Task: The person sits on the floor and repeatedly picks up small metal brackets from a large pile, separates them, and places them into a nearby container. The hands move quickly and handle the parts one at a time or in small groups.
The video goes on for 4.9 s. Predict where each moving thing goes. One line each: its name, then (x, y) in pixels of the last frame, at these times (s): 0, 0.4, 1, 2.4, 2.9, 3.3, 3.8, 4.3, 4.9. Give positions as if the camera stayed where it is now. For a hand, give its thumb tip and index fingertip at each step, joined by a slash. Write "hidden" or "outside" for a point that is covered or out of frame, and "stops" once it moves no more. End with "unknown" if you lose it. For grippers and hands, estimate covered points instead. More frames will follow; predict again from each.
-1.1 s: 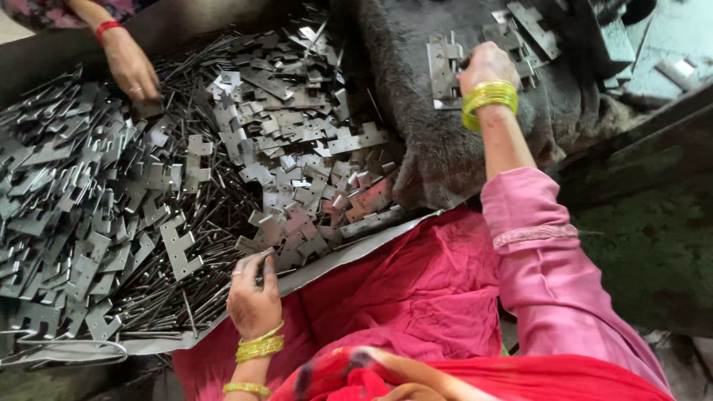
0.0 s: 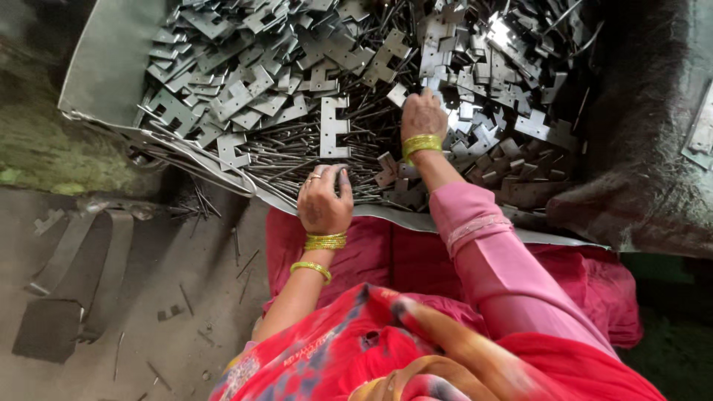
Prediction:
notched steel hinge leaf: (432, 69) (546, 129) (417, 166) outside outside outside outside outside hidden
notched steel hinge leaf: (333, 127) (333, 127) (352, 138) outside outside stops
notched steel hinge leaf: hidden hidden (318, 113) (318, 113) (403, 183) hidden hidden hidden hidden
notched steel hinge leaf: hidden hidden hidden hidden hidden hidden hidden (506, 177) (432, 172)
left hand: (342, 170)/(338, 166) (382, 153)/(381, 152) (346, 148)/(339, 134) (365, 162)/(354, 150) (422, 171)/(416, 151) (303, 178)/(309, 174) (363, 144)/(362, 138) (417, 133)/(408, 124) (334, 119)/(316, 108)
right hand: (415, 102)/(414, 105) (544, 100)/(538, 98) (413, 147)/(406, 144) outside (452, 205)/(457, 154) (396, 118)/(404, 113) (402, 112)/(400, 108) (503, 156)/(491, 151) (425, 153)/(421, 148)

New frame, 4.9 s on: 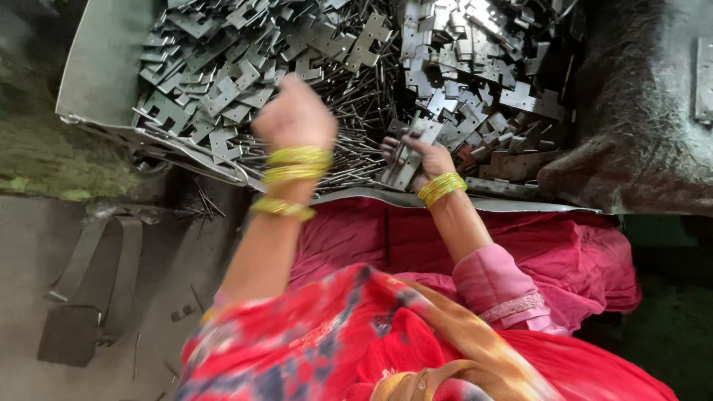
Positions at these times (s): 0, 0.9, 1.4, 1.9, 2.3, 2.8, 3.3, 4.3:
notched steel hinge leaf: (410, 151) (416, 155) (427, 155) (394, 156) (494, 125) outside outside outside
notched steel hinge leaf: hidden (373, 128) (409, 131) (383, 161) (483, 126) outside outside outside
notched steel hinge leaf: hidden hidden hidden hidden hidden hidden (423, 92) (514, 142)
left hand: (312, 107)/(295, 97) (374, 145)/(363, 132) (386, 133)/(380, 125) (378, 166)/(375, 160) (275, 136)/(274, 145) (317, 129)/(308, 123) (309, 120)/(311, 115) (412, 140)/(407, 130)
right hand: (405, 136)/(402, 132) (410, 144)/(412, 137) (441, 130)/(431, 132) (407, 137)/(419, 112) (486, 147)/(488, 137) (680, 59)/outside (401, 94)/(391, 101) (524, 117)/(518, 117)

